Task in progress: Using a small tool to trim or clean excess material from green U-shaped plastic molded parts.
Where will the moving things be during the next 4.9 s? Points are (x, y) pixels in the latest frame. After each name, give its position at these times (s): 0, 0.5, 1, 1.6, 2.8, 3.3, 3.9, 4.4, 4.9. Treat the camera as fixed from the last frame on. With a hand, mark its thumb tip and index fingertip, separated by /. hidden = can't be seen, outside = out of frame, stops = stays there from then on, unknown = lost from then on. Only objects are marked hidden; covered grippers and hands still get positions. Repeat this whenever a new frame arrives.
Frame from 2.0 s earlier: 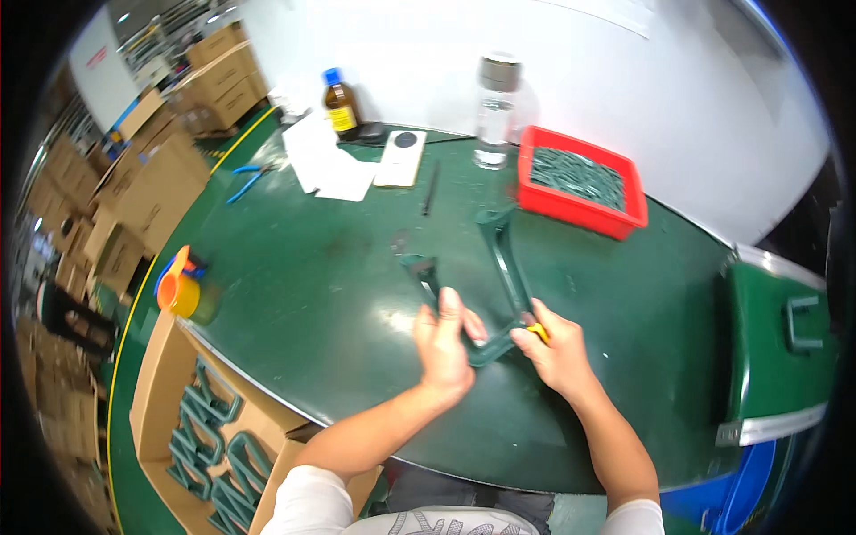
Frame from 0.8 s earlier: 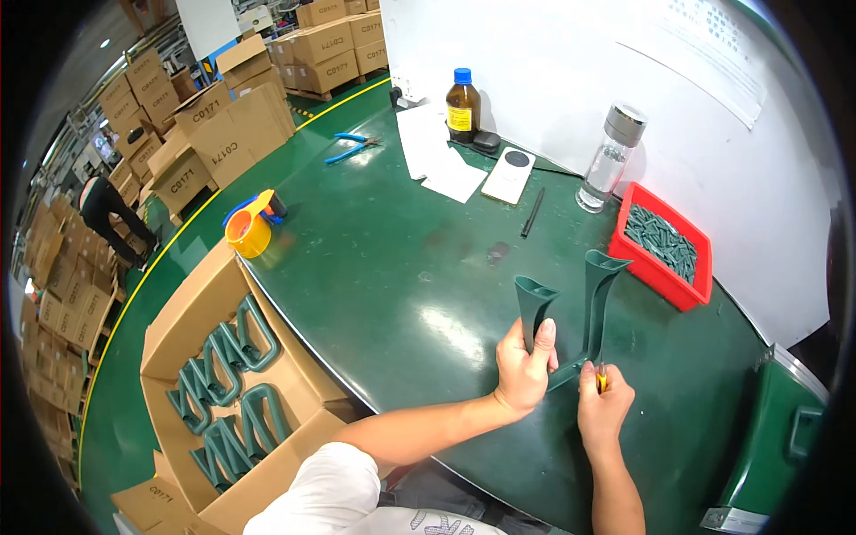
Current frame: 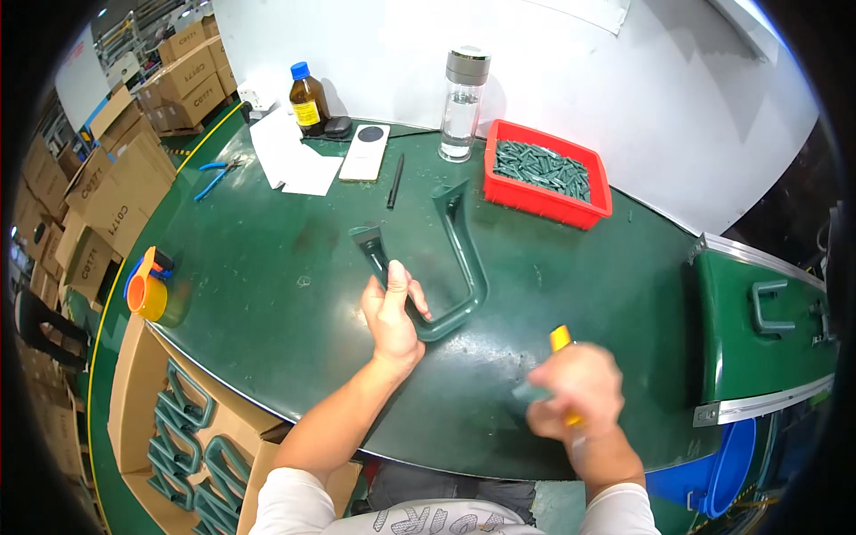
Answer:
green U-shaped plastic handle: (441, 288) (481, 323) (380, 225) (402, 225) (432, 382) (456, 362) (460, 359) (469, 363) (410, 368)
yellow utility knife: (566, 368) (550, 298) (530, 325) (539, 330) (548, 318) (530, 333) (528, 327) (532, 311) (547, 327)
left hand: (394, 261)/(408, 281) (430, 281)/(458, 270) (458, 306)/(451, 283) (463, 315)/(459, 290) (466, 301)/(492, 290) (463, 314)/(455, 279) (464, 315)/(455, 278) (471, 328)/(465, 288) (468, 308)/(486, 305)
right hand: (549, 351)/(558, 346) (517, 287)/(514, 299) (505, 330)/(502, 308) (504, 323)/(517, 315) (516, 315)/(515, 309) (505, 316)/(505, 318) (506, 315)/(510, 316) (521, 293)/(525, 302) (505, 325)/(505, 316)

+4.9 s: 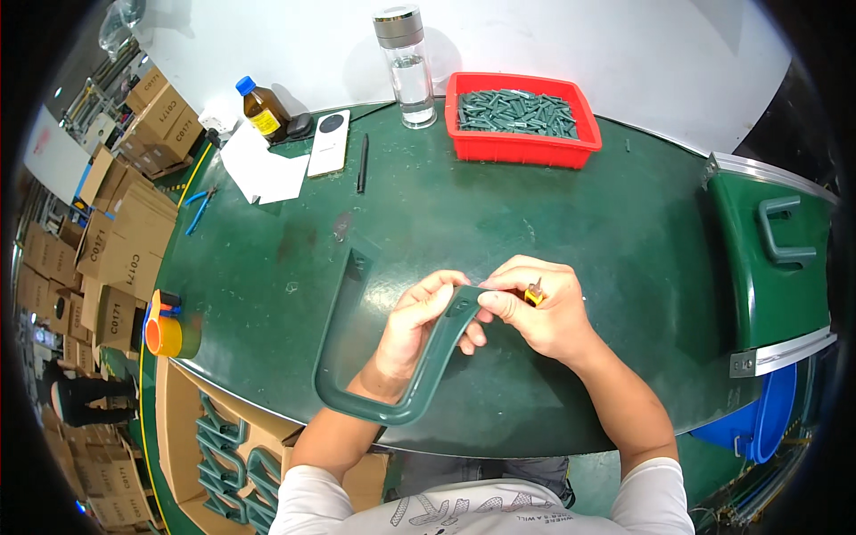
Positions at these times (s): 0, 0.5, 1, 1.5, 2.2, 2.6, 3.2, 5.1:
green U-shaped plastic handle: (391, 361) (369, 267) (379, 263) (472, 253) (452, 299) (360, 338) (355, 338) (358, 345)
yellow utility knife: (534, 294) (525, 287) (523, 281) (555, 253) (538, 286) (525, 282) (519, 295) (530, 343)
left hand: (443, 286)/(465, 278) (443, 295)/(433, 268) (430, 288)/(426, 270) (504, 354)/(498, 325) (493, 305)/(487, 259) (447, 300)/(427, 260) (441, 303)/(422, 264) (449, 333)/(438, 293)
right hand: (484, 299)/(484, 289) (487, 277)/(488, 281) (495, 273)/(503, 267) (524, 247)/(525, 234) (500, 284)/(506, 283) (496, 286)/(505, 269) (484, 297)/(499, 290) (500, 292)/(511, 348)

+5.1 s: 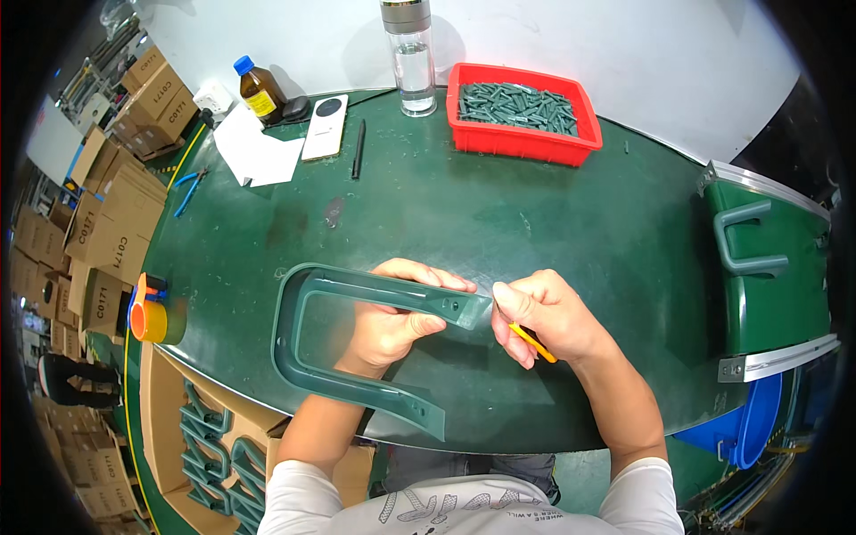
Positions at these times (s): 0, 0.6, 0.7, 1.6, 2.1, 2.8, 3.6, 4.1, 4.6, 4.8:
green U-shaped plastic handle: (350, 334) (310, 303) (363, 276) (237, 435) (244, 433) (193, 428) (246, 448) stops
green U-shaped plastic handle: (742, 242) (742, 242) (742, 242) (742, 242) (742, 242) (742, 242) (742, 242) (685, 249) (644, 254) (631, 255)
yellow utility knife: (527, 338) (521, 346) (526, 314) (544, 293) (543, 296) (542, 299) (540, 303) (580, 283) (614, 266) (626, 259)
left hand: (445, 325)/(435, 284) (408, 259)/(396, 236) (426, 251)/(408, 234) (272, 447)/(274, 452) (271, 449)/(269, 458) (206, 444)/(190, 439) (237, 424)/(224, 410) (235, 429)/(223, 418) (212, 400)/(209, 389) (246, 364)/(243, 357)
right hand: (500, 285)/(507, 343) (504, 327)/(517, 355) (526, 246)/(521, 282) (527, 232)/(518, 254) (522, 234)/(514, 256) stops

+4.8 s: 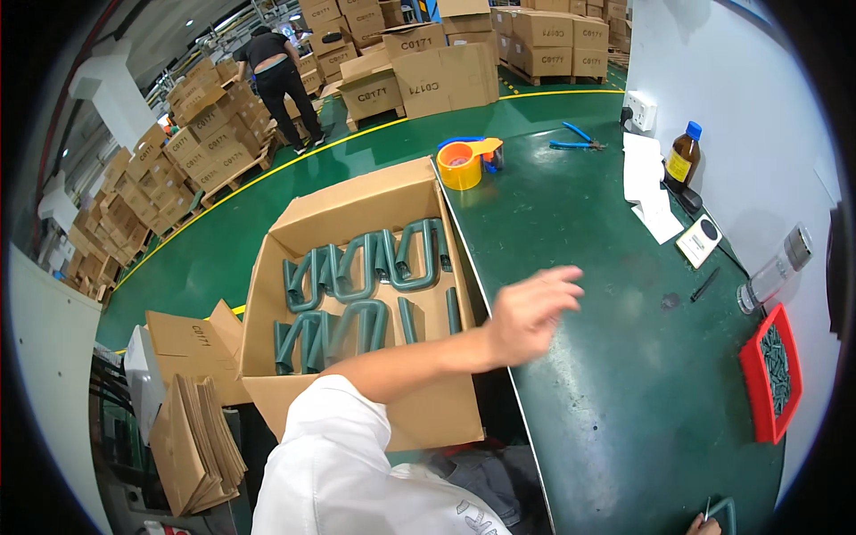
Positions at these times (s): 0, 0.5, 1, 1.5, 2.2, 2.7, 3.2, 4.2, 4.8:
green U-shaped plastic handle: (722, 515) hidden (767, 416) (713, 356) (730, 296) (759, 421) (772, 443) (763, 347) (749, 383)
yellow utility knife: (706, 519) (744, 482) (712, 464) (705, 473) (735, 467) (756, 461) (721, 466) (708, 468) (711, 467)
left hand: (550, 307)/(568, 307) (645, 460)/(658, 454) (704, 355)/(699, 365) (713, 378)/(708, 379) (710, 392)/(697, 384) (710, 368)/(708, 377) (702, 431)/(721, 407) (707, 417)/(718, 396) (699, 431)/(718, 415)
right hand: (700, 513)/(699, 530) (749, 455)/(740, 455) (702, 440)/(723, 421) (710, 445)/(721, 434) (689, 449)/(680, 458) (757, 431)/(772, 423) (734, 436)/(717, 444) (704, 439)/(706, 444) (713, 439)/(710, 437)

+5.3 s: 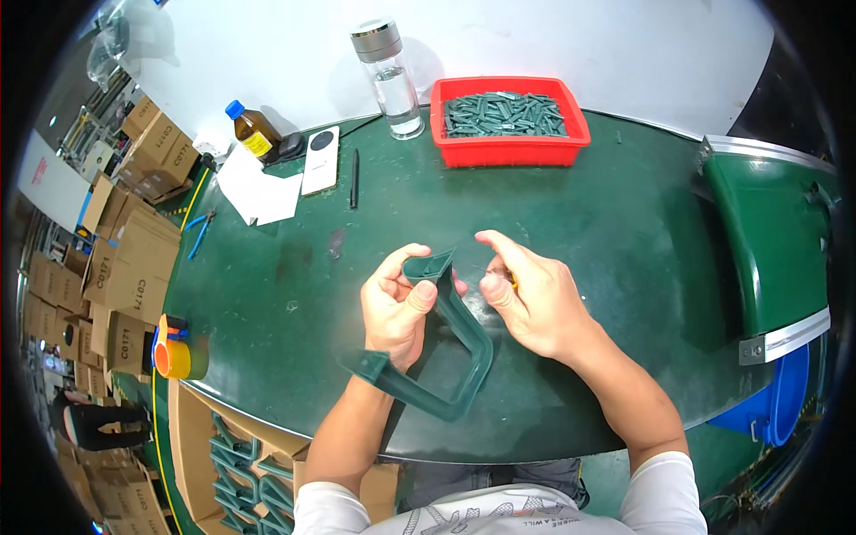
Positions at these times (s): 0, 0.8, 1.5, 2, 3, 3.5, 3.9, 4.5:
green U-shaped plastic handle: (439, 354) (452, 346) (386, 364) (390, 360) (450, 264) (448, 247) (346, 322) (345, 335)
yellow utility knife: (514, 284) (520, 283) (521, 337) (530, 338) (561, 345) (535, 306) (511, 273) (509, 294)
left hand: (434, 285)/(428, 248) (445, 298)/(427, 258) (411, 283)/(438, 250) (417, 277)/(444, 245) (397, 250)/(347, 234) (431, 276)/(484, 271) (433, 298)/(422, 257) (440, 304)/(419, 260)
right hand: (477, 280)/(485, 247) (480, 272)/(496, 283) (491, 264)/(485, 323) (490, 268)/(497, 328) (514, 282)/(512, 286) (514, 269)/(509, 267) (481, 280)/(487, 254) (475, 289)/(484, 286)

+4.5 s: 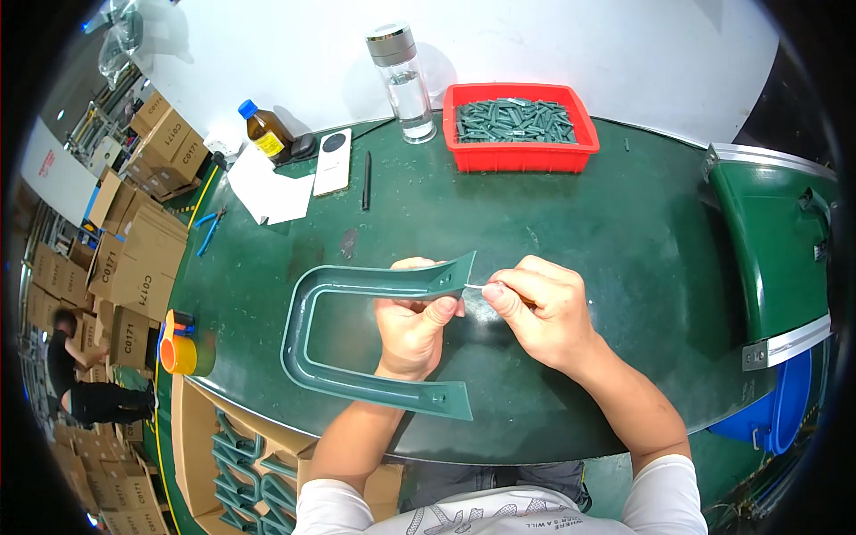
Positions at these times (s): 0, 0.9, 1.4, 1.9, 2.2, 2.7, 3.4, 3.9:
green U-shaped plastic handle: (354, 334) (360, 339) (361, 334) (362, 310) (398, 307) (243, 416) (287, 453) (284, 452)
yellow utility knife: (519, 296) (533, 327) (521, 317) (524, 310) (523, 320) (554, 302) (554, 290) (548, 269)
left hand: (451, 304)/(431, 262) (463, 316)/(441, 272) (464, 310)/(443, 269) (460, 285)/(448, 261) (465, 287)/(448, 262) (271, 436)/(250, 429) (302, 473)/(286, 479) outside
right hand: (486, 291)/(494, 288) (503, 271)/(506, 321) (502, 270)/(507, 321) (509, 256)/(499, 293) (510, 240)/(502, 263) (526, 236)/(519, 249) (526, 231)/(519, 243) (520, 216)/(513, 224)

